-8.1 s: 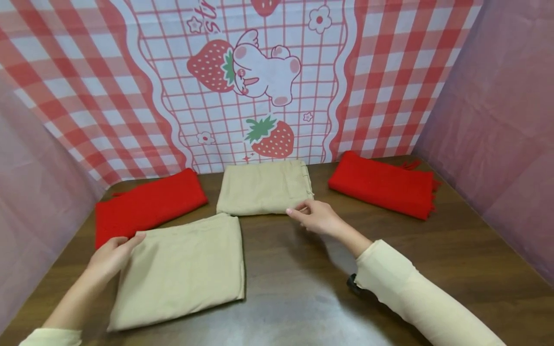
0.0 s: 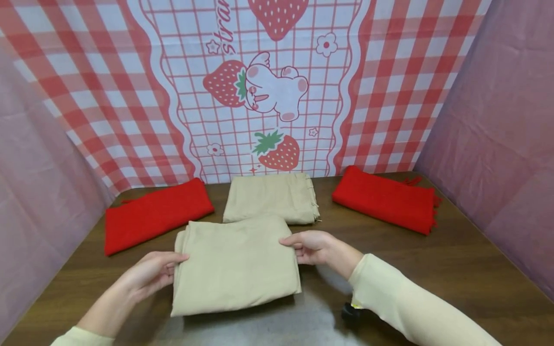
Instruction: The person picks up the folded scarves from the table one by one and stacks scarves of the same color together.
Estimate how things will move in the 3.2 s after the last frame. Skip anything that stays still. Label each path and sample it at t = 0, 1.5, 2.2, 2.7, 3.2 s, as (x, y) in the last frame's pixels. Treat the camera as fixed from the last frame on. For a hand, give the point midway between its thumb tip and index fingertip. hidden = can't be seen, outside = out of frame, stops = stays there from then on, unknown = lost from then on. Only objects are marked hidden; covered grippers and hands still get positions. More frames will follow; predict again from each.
large folded beige scarf: (236, 264) (258, 254) (269, 252) (277, 254) (286, 253)
left hand: (196, 257) (219, 243) (229, 241) (237, 244) (245, 245)
right hand: (283, 243) (308, 235) (316, 235) (324, 235) (332, 235)

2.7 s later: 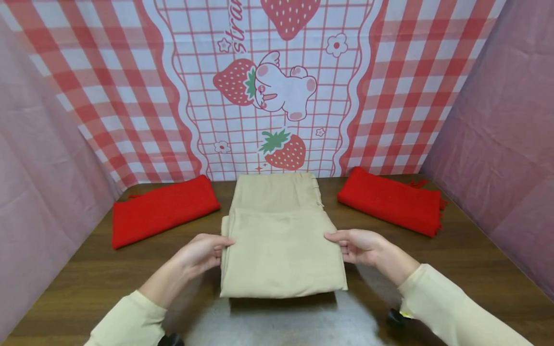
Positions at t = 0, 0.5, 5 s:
large folded beige scarf: (282, 252) (292, 252) (342, 267)
left hand: (243, 241) (251, 242) (294, 261)

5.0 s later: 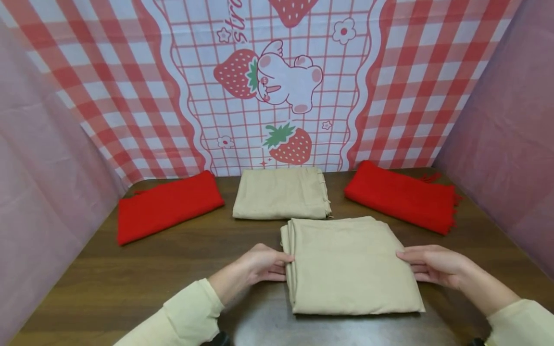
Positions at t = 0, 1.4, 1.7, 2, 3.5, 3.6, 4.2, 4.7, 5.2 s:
left hand: (298, 259) (250, 226) (245, 220) (240, 211) (238, 186) (237, 185) (244, 182) (242, 186) (247, 190)

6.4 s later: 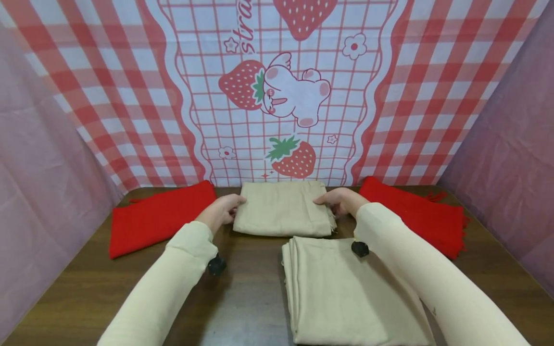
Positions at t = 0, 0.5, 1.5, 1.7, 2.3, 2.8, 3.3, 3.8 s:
fringed folded beige scarf: (284, 209) (284, 209) (283, 205) (282, 204) (283, 201) (287, 207) (292, 216) (294, 221)
left hand: (251, 202) (251, 200) (247, 193) (248, 193) (246, 188) (250, 193) (248, 204) (250, 206)
right hand: (320, 203) (321, 200) (322, 193) (323, 193) (325, 190) (330, 194) (334, 198) (335, 204)

